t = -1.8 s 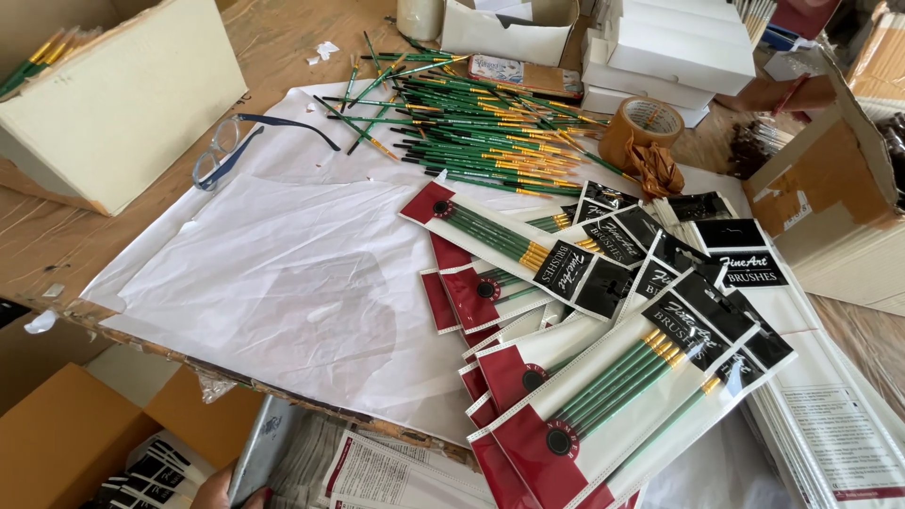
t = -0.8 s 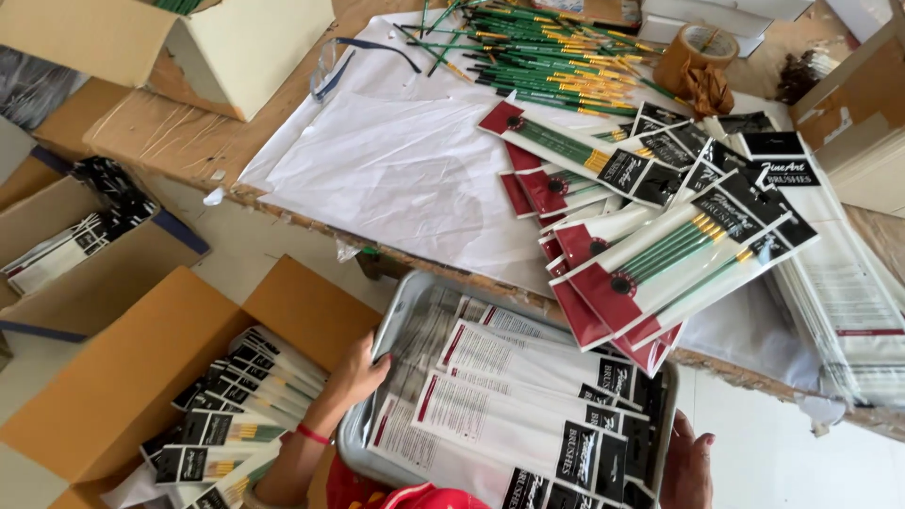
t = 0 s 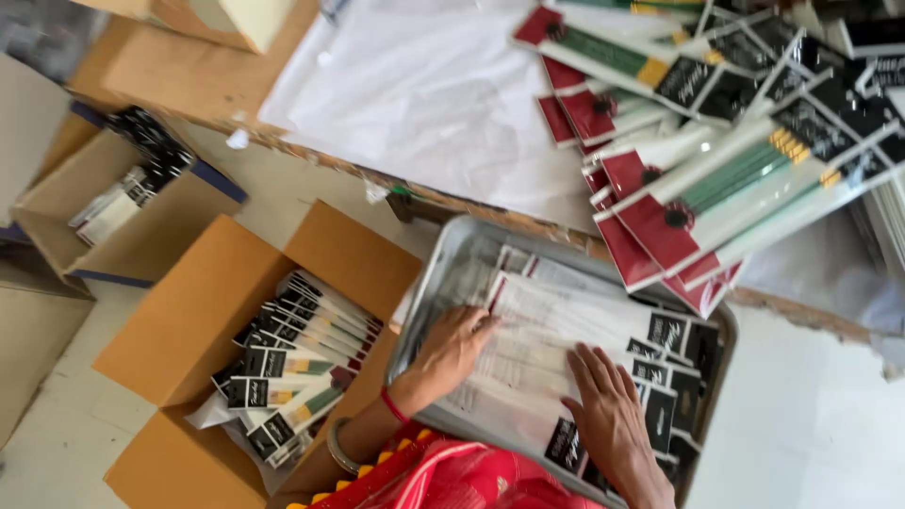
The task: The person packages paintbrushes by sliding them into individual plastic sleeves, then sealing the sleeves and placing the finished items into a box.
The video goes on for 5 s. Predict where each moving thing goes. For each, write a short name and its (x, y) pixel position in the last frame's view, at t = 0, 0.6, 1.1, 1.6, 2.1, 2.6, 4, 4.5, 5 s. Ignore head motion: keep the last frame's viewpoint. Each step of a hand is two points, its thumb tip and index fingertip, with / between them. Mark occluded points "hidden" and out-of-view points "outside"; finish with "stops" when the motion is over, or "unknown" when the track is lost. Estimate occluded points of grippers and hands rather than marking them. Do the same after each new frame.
paintbrush packet in plastic sleeve: (544, 368) (633, 415) (615, 417) (624, 430) (616, 409) (631, 426) (563, 414) (566, 417) (799, 168)
left hand: (476, 335)/(495, 318) outside/(535, 481) (637, 391)/(668, 372) (652, 406)/(671, 400) (643, 387)/(670, 349) (641, 416)/(678, 393) (546, 387)/(573, 390) (531, 392)/(548, 411) (455, 371)/(467, 358)
right hand: (565, 396)/(570, 346) (592, 416)/(594, 375) (662, 399)/(695, 363) (656, 399)/(671, 369) (736, 417)/(757, 402) (671, 397)/(679, 396) (663, 409)/(646, 409) (582, 424)/(594, 394) (692, 370)/(712, 342)

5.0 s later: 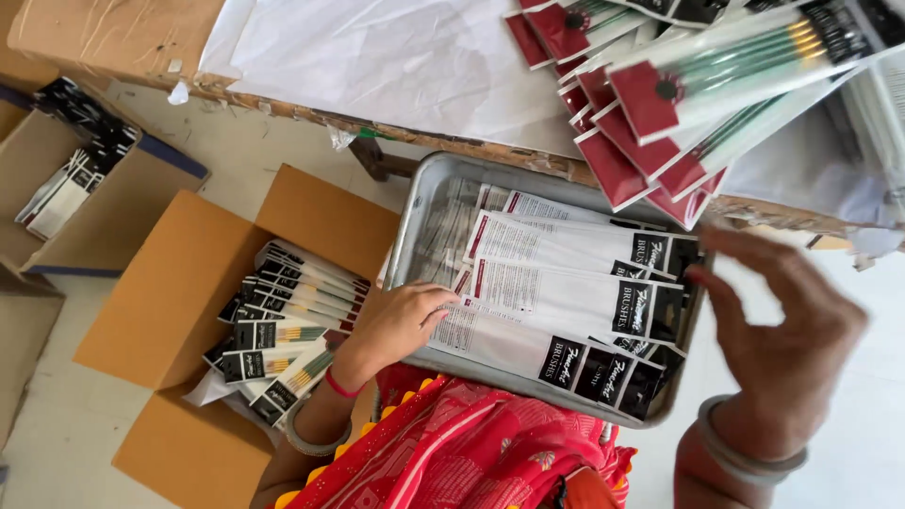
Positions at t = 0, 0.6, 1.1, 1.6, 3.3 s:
paintbrush packet in plastic sleeve: (568, 300) (547, 338) (587, 336) (601, 365) (550, 340)
left hand: (444, 309)/(456, 296) (507, 326)/(497, 315) (590, 292)/(598, 283) (602, 313)/(620, 296) (528, 293)/(525, 286)
right hand: (680, 270)/(699, 237) (526, 350)/(525, 316) (651, 324)/(707, 301) (625, 315)/(627, 283) (643, 305)/(645, 299)

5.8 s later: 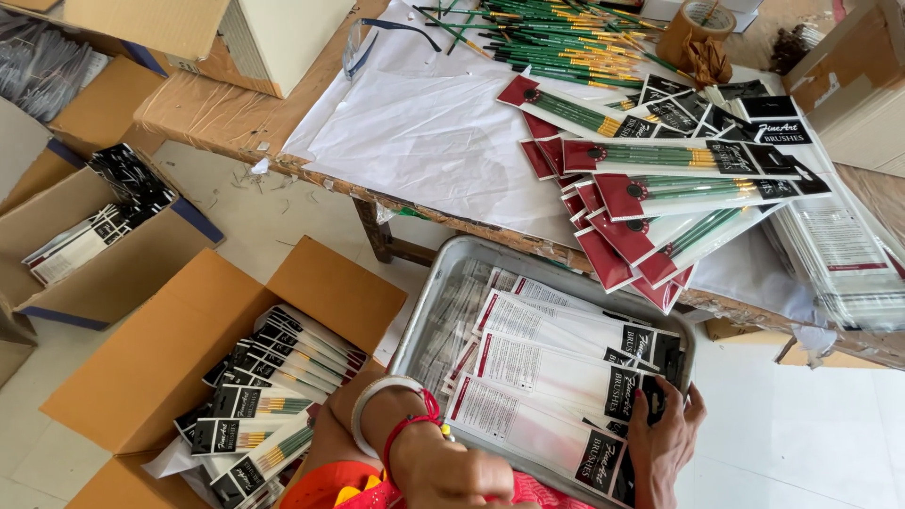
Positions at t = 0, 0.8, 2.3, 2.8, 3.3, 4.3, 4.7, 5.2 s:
paintbrush packet in plastic sleeve: (544, 436) (544, 436) (544, 436) (544, 436) (538, 424) (605, 430) (615, 430) (614, 437)
left hand: outside outside (467, 408)/(464, 390) (463, 390)/(459, 346) (494, 385)/(497, 373) (584, 365)/(603, 345) (590, 385)/(604, 365) (573, 381)/(593, 355)

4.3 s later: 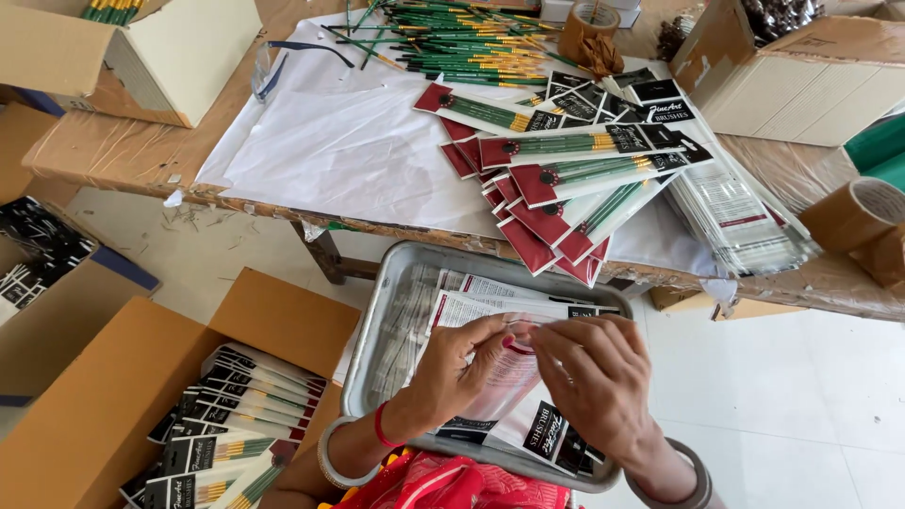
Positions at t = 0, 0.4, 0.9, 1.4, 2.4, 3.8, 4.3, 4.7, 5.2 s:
paintbrush packet in plastic sleeve: (498, 385) (515, 379) (500, 386) (485, 387) (468, 379) (594, 182) stops
paintbrush packet in plastic sleeve: hidden hidden hidden hidden (522, 418) (516, 393) (478, 367) (533, 362) (481, 381)
left hand: (508, 338)/(523, 316) (518, 356)/(529, 335) (502, 354)/(516, 327) (480, 351)/(495, 325) (450, 348)/(464, 341) (474, 398)/(450, 330) (486, 338)/(498, 316) (506, 372)/(532, 340) (476, 343)/(495, 324)
right hand: (549, 342)/(557, 327) (569, 337)/(568, 319) (524, 369)/(542, 350) (654, 294)/(652, 294) (535, 353)/(520, 346) (525, 390)/(527, 371) (500, 337)/(499, 314) (601, 340)/(602, 319) (540, 357)/(540, 346)

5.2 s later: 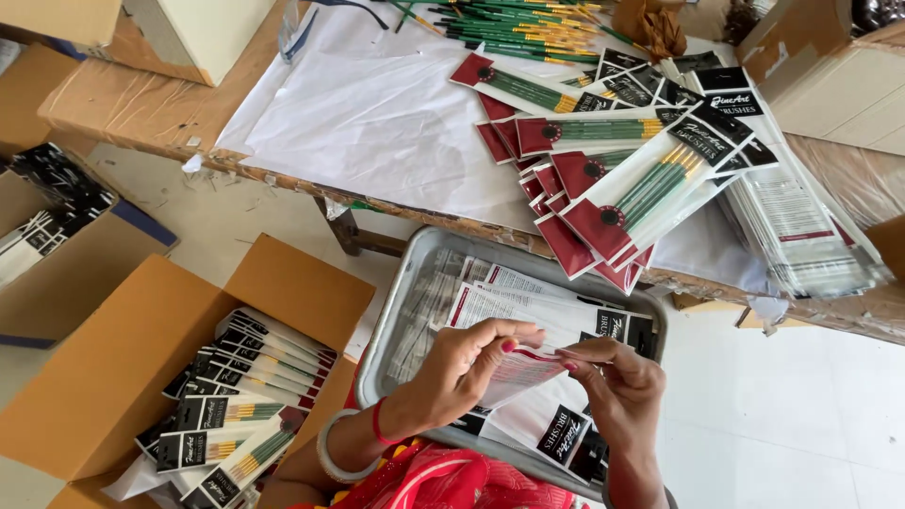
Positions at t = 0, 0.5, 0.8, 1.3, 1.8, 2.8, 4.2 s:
pile of packaged paintbrushes: (608, 163) (608, 163) (608, 163) (624, 157) (626, 150) (622, 169) (636, 187)
paintbrush packet in plastic sleeve: (594, 168) (594, 168) (594, 168) (594, 168) (594, 168) (596, 192) hidden
paintbrush packet in plastic sleeve: (656, 184) (656, 184) (656, 184) (656, 184) (656, 184) (660, 170) (673, 214)
paintbrush packet in plastic sleeve: (509, 379) (497, 387) (496, 383) (694, 200) (670, 197) (655, 229) (623, 261)
left hand: (511, 341)/(532, 323) (485, 359)/(503, 355) (490, 344)/(489, 338) (503, 113)/(521, 101) (516, 103)/(536, 81) (568, 90)/(556, 76) (539, 182)/(531, 167)
right hand: (572, 361)/(573, 350) (578, 371)/(561, 368) (545, 370)/(554, 339) (697, 247)/(688, 220) (697, 250)/(693, 222) (684, 244)/(669, 224) (653, 260)/(622, 247)

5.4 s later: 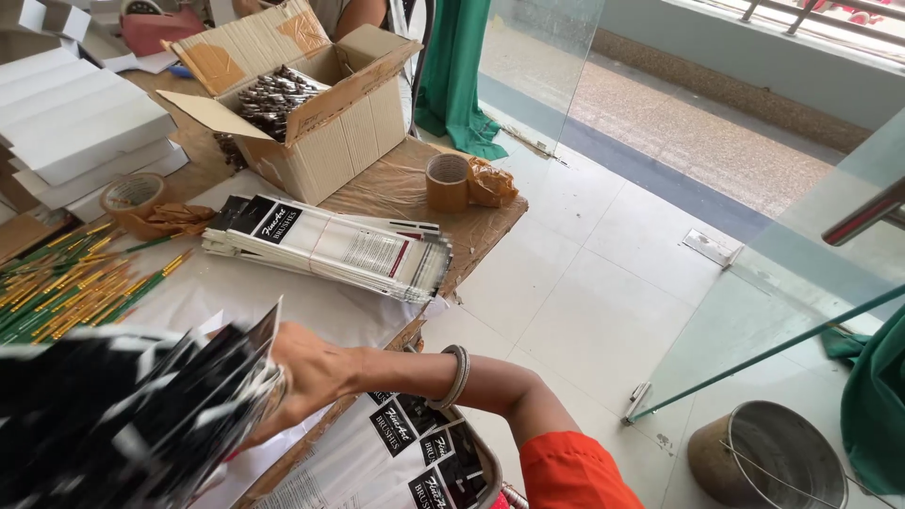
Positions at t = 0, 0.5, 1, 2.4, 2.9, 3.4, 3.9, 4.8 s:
pile of packaged paintbrushes: (127, 417) outside hidden outside hidden hidden hidden hidden
right hand: (243, 451)/(207, 387) outside unknown

